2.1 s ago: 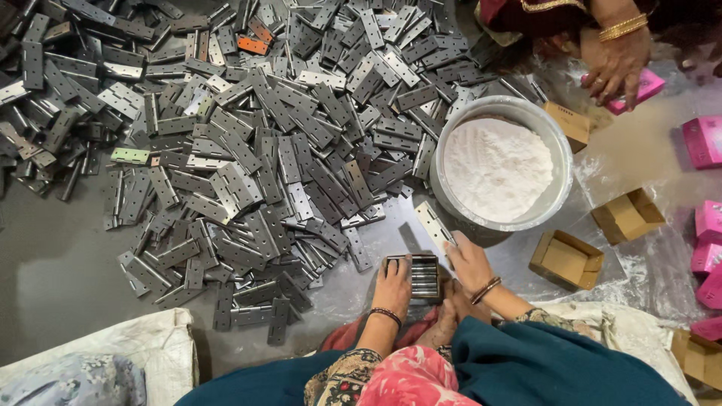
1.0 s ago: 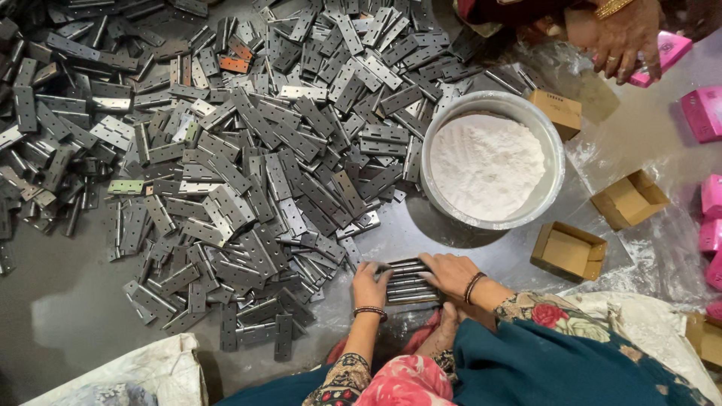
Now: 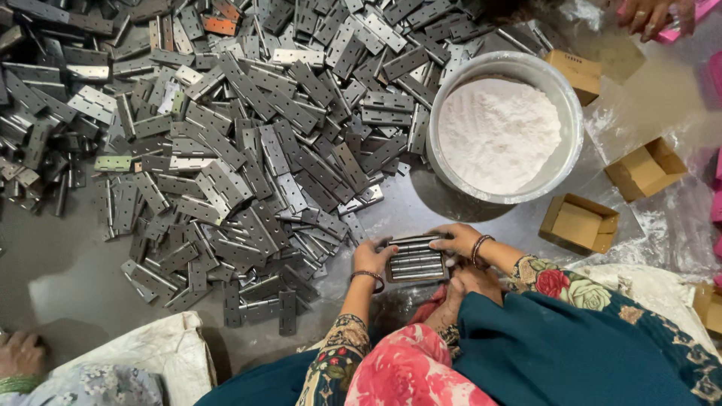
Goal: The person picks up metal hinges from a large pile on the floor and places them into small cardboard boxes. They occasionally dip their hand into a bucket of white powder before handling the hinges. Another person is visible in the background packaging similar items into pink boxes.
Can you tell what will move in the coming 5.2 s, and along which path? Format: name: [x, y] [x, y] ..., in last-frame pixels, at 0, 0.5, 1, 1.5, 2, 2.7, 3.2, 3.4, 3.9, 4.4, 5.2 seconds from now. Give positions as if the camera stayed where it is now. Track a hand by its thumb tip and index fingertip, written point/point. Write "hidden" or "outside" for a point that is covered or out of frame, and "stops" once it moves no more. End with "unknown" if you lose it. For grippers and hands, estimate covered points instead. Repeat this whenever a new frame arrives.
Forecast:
small brown cardboard box: [415, 262] [414, 263] [413, 263] [415, 268] [415, 252] [415, 252] [415, 252] [415, 252] [415, 252] [415, 252] [432, 235]
small brown cardboard box: [579, 224] [579, 224] [579, 224] [579, 224] [579, 224] [579, 224] [579, 224] [579, 224] [603, 222] [395, 289] [376, 237]
left hand: [395, 249]/[388, 238] [394, 247]/[388, 239] [395, 247]/[389, 238] [393, 252]/[387, 243] [405, 282]/[396, 240] [391, 258]/[382, 226] [364, 303]/[353, 265] [367, 295]/[356, 262] [386, 290]/[380, 254] [386, 290]/[382, 252] [363, 269]/[351, 251]
right hand: [432, 244]/[426, 234] [431, 246]/[427, 237] [431, 247]/[430, 237] [430, 248]/[432, 239] [485, 170]/[476, 157] [489, 160]/[490, 151] [413, 246]/[400, 238] [427, 230]/[416, 220] [535, 221]/[561, 209] [409, 266]/[394, 261] [456, 253]/[417, 235]

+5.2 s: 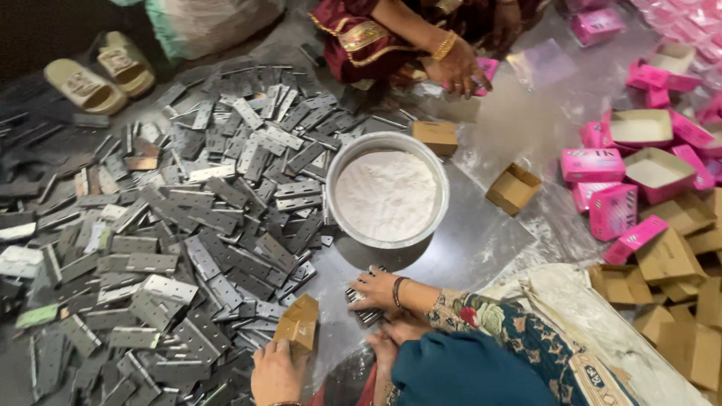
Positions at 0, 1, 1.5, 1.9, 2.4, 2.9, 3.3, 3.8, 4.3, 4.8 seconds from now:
small brown cardboard box: [365, 304] [468, 143] [468, 143] hidden hidden hidden hidden hidden hidden hidden
small brown cardboard box: [297, 325] [315, 320] [291, 342] [300, 343] [309, 344] [322, 334] [328, 330] stops
steel hinge: hidden hidden hidden hidden hidden [341, 262] [349, 270] [336, 333] [345, 335] [354, 337]
left hand: [303, 361]/[287, 346] [334, 358]/[311, 343] [315, 357]/[314, 353] [325, 363]/[323, 359] [330, 372]/[328, 367] [341, 360]/[339, 359] [345, 353]/[341, 349] [344, 353]/[341, 343] [342, 354]/[339, 334] [341, 353]/[340, 345]
right hand: [390, 315]/[349, 309] [421, 291]/[416, 278] [439, 295]/[435, 287] [323, 273]/[311, 272] [313, 298]/[270, 286] [360, 279]/[348, 266] [355, 273]/[355, 266] [356, 331]/[356, 327] [362, 343]/[361, 340] [338, 296]/[315, 276]

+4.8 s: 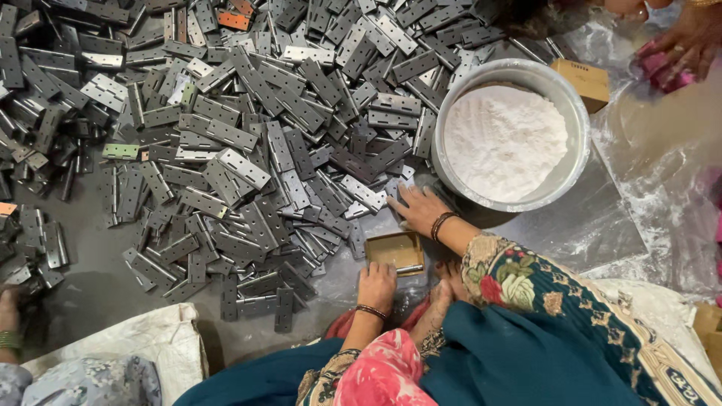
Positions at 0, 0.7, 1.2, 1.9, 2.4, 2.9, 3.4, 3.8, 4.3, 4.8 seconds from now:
steel hinge: [397, 197] [433, 235] [420, 247] [401, 263] [402, 267] [402, 269] [403, 266] hidden hidden hidden
steel hinge: [418, 217] [418, 217] [418, 217] [422, 221] [388, 235] [399, 264] [400, 265] hidden hidden hidden
steel hinge: [433, 205] [433, 205] [433, 205] [433, 205] [433, 205] [427, 195] [436, 225] [385, 244] [402, 266] [404, 265]
left hand: [389, 279]/[389, 271] [390, 277]/[392, 262] [394, 282]/[396, 265] [388, 273]/[389, 258] stops
right hand: [404, 226]/[388, 198] [437, 239]/[441, 210] [406, 267]/[398, 261] [444, 237]/[426, 223] [408, 245]/[411, 237] [432, 221]/[429, 203] [441, 240]/[448, 210] [406, 243]/[410, 242] [442, 241]/[447, 221] [442, 241]/[438, 222]

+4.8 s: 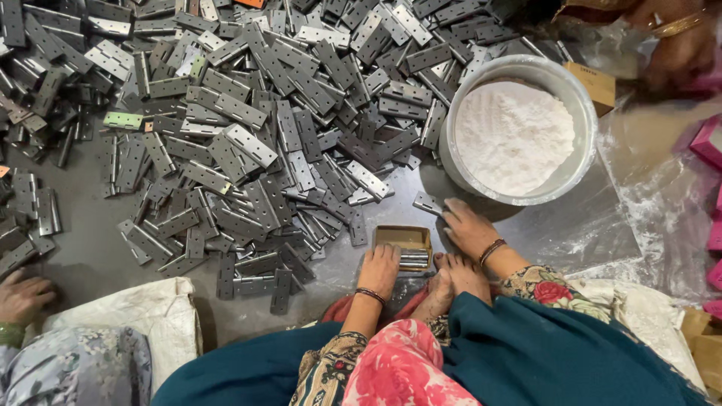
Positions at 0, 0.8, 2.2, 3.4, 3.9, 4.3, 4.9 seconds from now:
steel hinge: [431, 205] [399, 242] [409, 258] hidden hidden hidden hidden
steel hinge: hidden hidden hidden [405, 222] [416, 258] hidden hidden
steel hinge: hidden hidden hidden [428, 208] [431, 208] [438, 204] [392, 237]
left hand: [391, 264]/[394, 248] [388, 267]/[391, 253] [390, 268]/[391, 256] [391, 268]/[394, 247] [404, 271]/[422, 248] [401, 265]/[410, 241] [393, 267]/[396, 237]
right hand: [447, 232]/[445, 213] [413, 250]/[400, 233] [406, 225]/[398, 220] [418, 234]/[418, 227] [437, 226]/[432, 214] [441, 220]/[448, 204] [420, 248]/[417, 246]

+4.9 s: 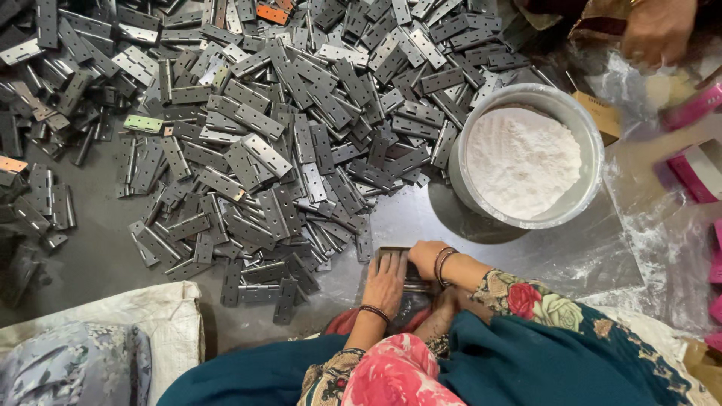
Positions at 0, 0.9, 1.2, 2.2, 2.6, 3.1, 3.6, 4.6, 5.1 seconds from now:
steel hinge: hidden [421, 238] [427, 240] [398, 256] [395, 250] [413, 263] hidden hidden hidden
steel hinge: hidden [427, 206] [432, 210] [432, 210] [432, 210] [429, 210] [440, 223] [445, 224] [399, 251]
left hand: [396, 282]/[401, 252] [397, 281]/[403, 256] [394, 281]/[401, 253] [401, 280]/[399, 260] [397, 281]/[397, 259] [397, 282]/[401, 254] [397, 282]/[401, 253] [397, 281]/[402, 251] [380, 264]/[383, 241]
right hand: [424, 265]/[420, 263] [449, 244]/[425, 222] [453, 249]/[442, 230] [420, 272]/[411, 251] [413, 261]/[411, 256] [433, 233]/[431, 204] [471, 235]/[471, 227] [447, 242]/[458, 218] [423, 264]/[417, 256]

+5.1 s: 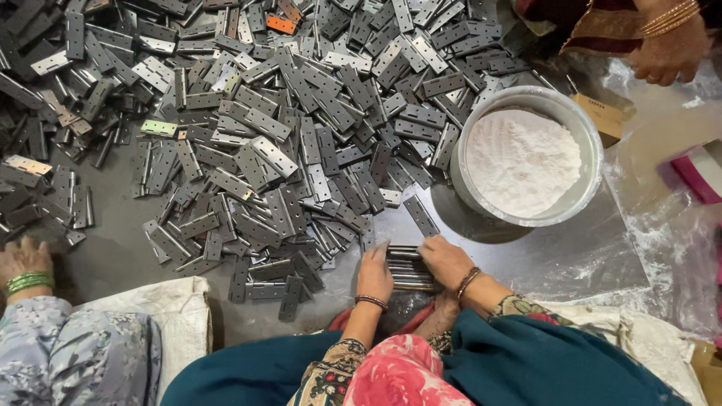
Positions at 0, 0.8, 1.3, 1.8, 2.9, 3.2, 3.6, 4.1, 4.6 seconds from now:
left hand: [384, 262]/[388, 240] [393, 257]/[389, 247] [390, 258]/[388, 247] [373, 264]/[370, 260] [391, 257]/[389, 252] [391, 259]/[388, 254] [390, 261]/[388, 258] [389, 265]/[386, 261] [385, 285]/[380, 271]
right hand: [427, 262]/[421, 255] [432, 262]/[428, 250] [426, 256]/[425, 245] [490, 198]/[480, 188] [491, 203]/[491, 195] [492, 202]/[493, 193] [494, 197]/[495, 188] [521, 179]/[523, 173] [426, 255]/[423, 244]

